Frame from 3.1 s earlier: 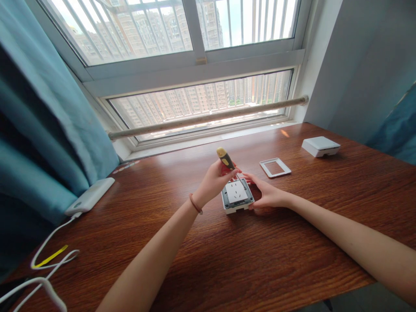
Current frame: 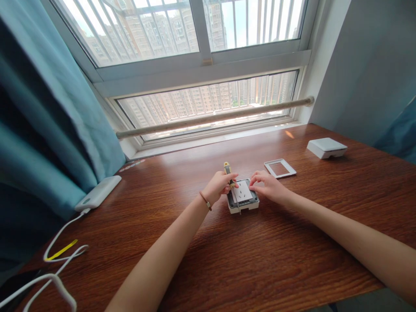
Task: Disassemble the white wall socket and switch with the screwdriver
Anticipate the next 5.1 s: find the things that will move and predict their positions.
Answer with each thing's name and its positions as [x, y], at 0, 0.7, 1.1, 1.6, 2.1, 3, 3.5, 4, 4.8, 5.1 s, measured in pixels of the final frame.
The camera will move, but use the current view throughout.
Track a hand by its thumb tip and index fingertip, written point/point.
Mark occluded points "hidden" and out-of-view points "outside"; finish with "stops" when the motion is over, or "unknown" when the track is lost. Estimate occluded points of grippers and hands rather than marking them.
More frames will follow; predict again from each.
yellow and gray screwdriver: [231, 180] [232, 178] [227, 162] [229, 163] [237, 166] [236, 166] [235, 164] [233, 168] [214, 168] [209, 197]
left hand: [238, 174]/[236, 180] [242, 170]/[238, 177] [236, 166]/[233, 162] [241, 168]/[236, 164] [249, 173]/[241, 172] [249, 174]/[240, 178] [246, 174]/[244, 160] [249, 173]/[242, 174] [229, 165]/[227, 172] [220, 188]/[222, 189]
right hand: [250, 188]/[250, 189] [252, 189]/[250, 179] [257, 208]/[247, 175] stops

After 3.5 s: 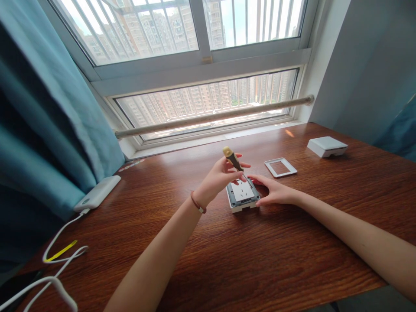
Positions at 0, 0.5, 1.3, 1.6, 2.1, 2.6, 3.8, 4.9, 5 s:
yellow and gray screwdriver: [236, 163] [235, 167] [215, 167] [210, 196] [217, 199] [218, 200] [219, 202] [227, 221] [226, 221]
white and gray socket module: [243, 192] [242, 191] [240, 190] [241, 190] [241, 186] [238, 188] [238, 196] [234, 193] [234, 194]
left hand: [248, 173]/[245, 159] [250, 172]/[243, 173] [230, 164]/[228, 170] [221, 187]/[223, 188] [229, 192]/[229, 193] [229, 192]/[228, 198] [232, 198]/[230, 206] [234, 199]/[235, 200] [234, 200]/[233, 203]

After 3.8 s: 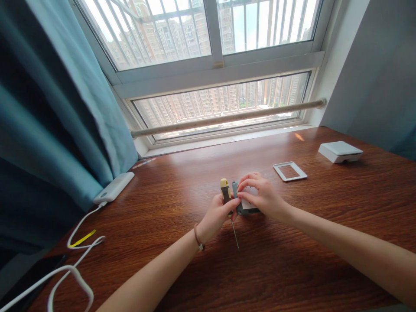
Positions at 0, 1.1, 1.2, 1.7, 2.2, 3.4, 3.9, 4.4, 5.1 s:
yellow and gray screwdriver: [228, 202] [236, 221] [235, 221] [235, 225] [234, 223] [167, 205] [153, 205] [160, 206] [214, 218]
white and gray socket module: [247, 197] [243, 194] [243, 195] [244, 195] [243, 195] [178, 182] [155, 181] [165, 180] [280, 168]
left hand: [241, 199]/[238, 207] [244, 200]/[244, 201] [243, 200]/[242, 203] [243, 200]/[239, 208] [243, 200]/[240, 206] [174, 187]/[172, 194] [151, 184]/[150, 192] [160, 185]/[159, 193] [222, 217]/[224, 209]
right hand: [239, 193]/[239, 195] [255, 189]/[255, 191] [254, 192]/[257, 187] [255, 193]/[259, 191] [257, 195]/[257, 195] [183, 183]/[185, 191] [181, 186]/[183, 183] [182, 184]/[181, 180] [284, 166]/[278, 167]

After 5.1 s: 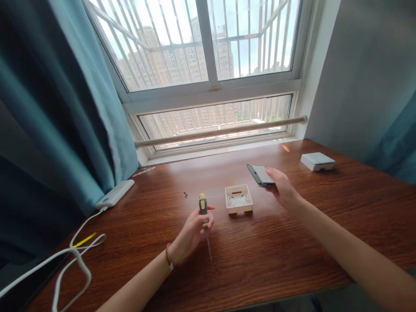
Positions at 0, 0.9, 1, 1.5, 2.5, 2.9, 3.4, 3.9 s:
yellow and gray screwdriver: [205, 217] [222, 219] [221, 219] [223, 219] [248, 223] [298, 185] [299, 188] [294, 183]
white and gray socket module: [261, 175] [274, 195] stops
left hand: [211, 215]/[214, 209] [226, 227]/[227, 213] [225, 227]/[227, 213] [225, 231]/[229, 218] [228, 240]/[246, 251] [229, 240]/[241, 239] [228, 235]/[237, 235] [227, 227]/[230, 228]
right hand: [264, 173]/[260, 174] [278, 187]/[277, 185] [278, 188]/[277, 186] [279, 185]/[279, 185] [260, 228]/[252, 219] [298, 187]/[301, 189] [299, 190]/[304, 194] [297, 185]/[301, 181]

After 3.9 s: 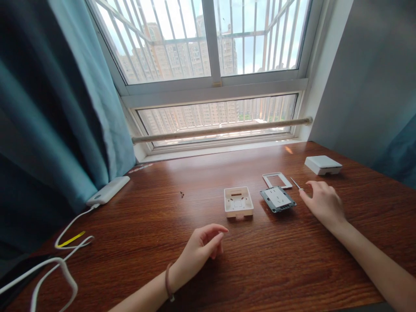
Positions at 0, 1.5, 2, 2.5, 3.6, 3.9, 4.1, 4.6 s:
yellow and gray screwdriver: [299, 187] [307, 198] stops
white socket back box: [238, 201] [181, 177] [167, 182] [155, 185] stops
left hand: [225, 234]/[228, 234] [189, 188]/[169, 178] unknown
right hand: [302, 189]/[306, 185] [234, 228]/[224, 215] [233, 235]/[220, 226] [232, 235]/[221, 226] [232, 236]/[223, 231] [231, 237]/[222, 232] [232, 237]/[222, 231] [242, 211]/[234, 203]

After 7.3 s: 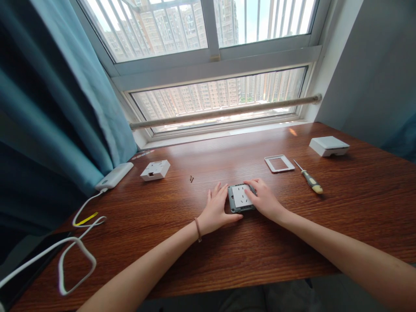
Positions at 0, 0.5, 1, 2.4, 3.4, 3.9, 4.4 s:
white square faceplate frame: [280, 163] [280, 163] [278, 163] [230, 180] [240, 191] [242, 194] [243, 195]
left hand: [242, 219]/[233, 187] [242, 215]/[230, 185] [237, 207]/[231, 181] [228, 197]/[213, 169] [234, 208]/[225, 179] [236, 213]/[229, 182] [238, 215]/[230, 183]
right hand: [247, 189]/[243, 183] [247, 183]/[246, 179] [272, 170]/[271, 171] [248, 187]/[245, 173] [261, 203]/[248, 178] [261, 206]/[249, 182] [263, 207]/[250, 182]

